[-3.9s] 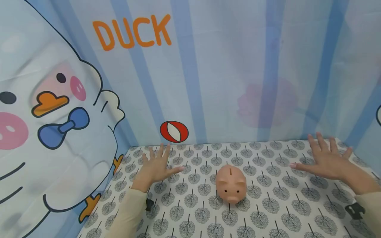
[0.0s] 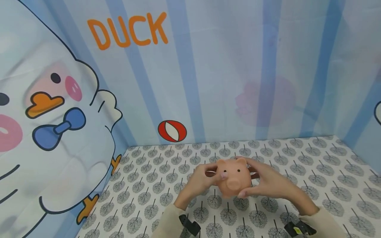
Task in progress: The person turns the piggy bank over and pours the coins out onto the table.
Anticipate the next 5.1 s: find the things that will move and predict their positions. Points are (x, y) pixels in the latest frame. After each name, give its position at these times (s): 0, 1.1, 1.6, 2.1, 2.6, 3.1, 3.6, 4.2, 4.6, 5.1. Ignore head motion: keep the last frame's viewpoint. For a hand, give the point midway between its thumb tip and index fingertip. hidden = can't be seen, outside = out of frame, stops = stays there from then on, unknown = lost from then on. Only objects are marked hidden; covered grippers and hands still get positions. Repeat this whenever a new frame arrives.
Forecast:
pink piggy bank: (233, 177) (232, 177) (231, 178) (230, 180) (231, 180) (232, 181) (231, 182) (226, 181) stops
black round plug: hidden hidden (233, 196) (231, 195) (232, 194) (233, 192) (232, 191) (225, 185) (225, 183) (225, 180)

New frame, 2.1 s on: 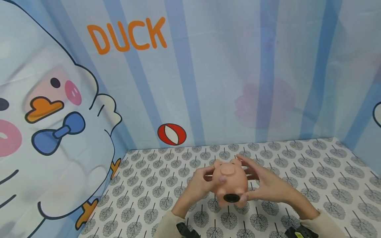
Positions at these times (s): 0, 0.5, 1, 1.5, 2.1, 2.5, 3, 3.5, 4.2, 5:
black round plug: (232, 198) (233, 197) (233, 195) (233, 194) (226, 188) (225, 186) (225, 182) (230, 177) (231, 177) (234, 178)
left hand: (222, 166) (221, 163) (224, 168) (225, 169) (219, 165) (217, 164) (217, 164) (219, 166) (228, 179) (228, 177)
right hand: (233, 170) (234, 169) (235, 168) (234, 168) (230, 173) (228, 177) (226, 175) (229, 173) (231, 174) (233, 168)

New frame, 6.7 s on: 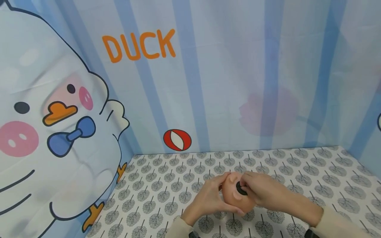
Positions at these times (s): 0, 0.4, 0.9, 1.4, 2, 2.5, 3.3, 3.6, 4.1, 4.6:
black round plug: (241, 188) (241, 190) (242, 187) (248, 181) (263, 174) (275, 172) (298, 173) (309, 175) (312, 175) (315, 176)
right hand: (239, 183) (240, 185) (242, 184) (246, 178) (258, 172) (269, 171) (290, 171) (302, 173) unknown

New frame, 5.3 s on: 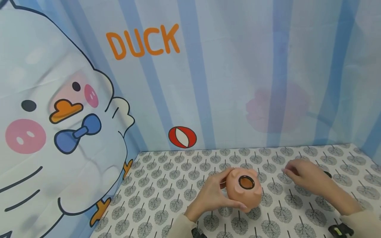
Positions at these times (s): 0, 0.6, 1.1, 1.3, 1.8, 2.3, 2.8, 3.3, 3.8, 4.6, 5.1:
left hand: (237, 180) (239, 181) (242, 182) (242, 183) (241, 180) (231, 167) (229, 167) (229, 169) (234, 172) (232, 171) (232, 175)
right hand: (275, 169) (256, 174) (251, 175) (251, 176) (249, 174) (250, 169) stops

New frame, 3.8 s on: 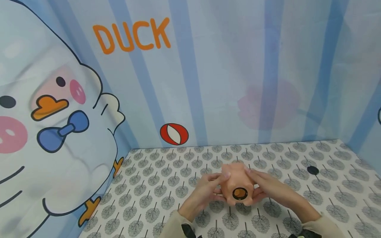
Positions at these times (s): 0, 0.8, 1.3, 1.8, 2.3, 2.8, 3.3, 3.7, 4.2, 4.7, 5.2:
pink piggy bank: (237, 184) (237, 183) (236, 177) (236, 180) (235, 180) (237, 181) (236, 178) stops

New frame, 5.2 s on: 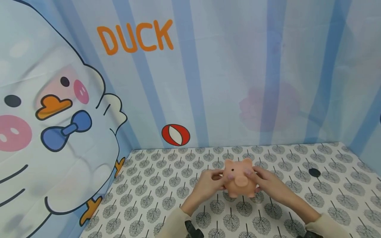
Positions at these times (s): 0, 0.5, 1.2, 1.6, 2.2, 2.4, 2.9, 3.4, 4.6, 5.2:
pink piggy bank: (239, 178) (238, 176) (235, 171) (235, 171) (235, 173) stops

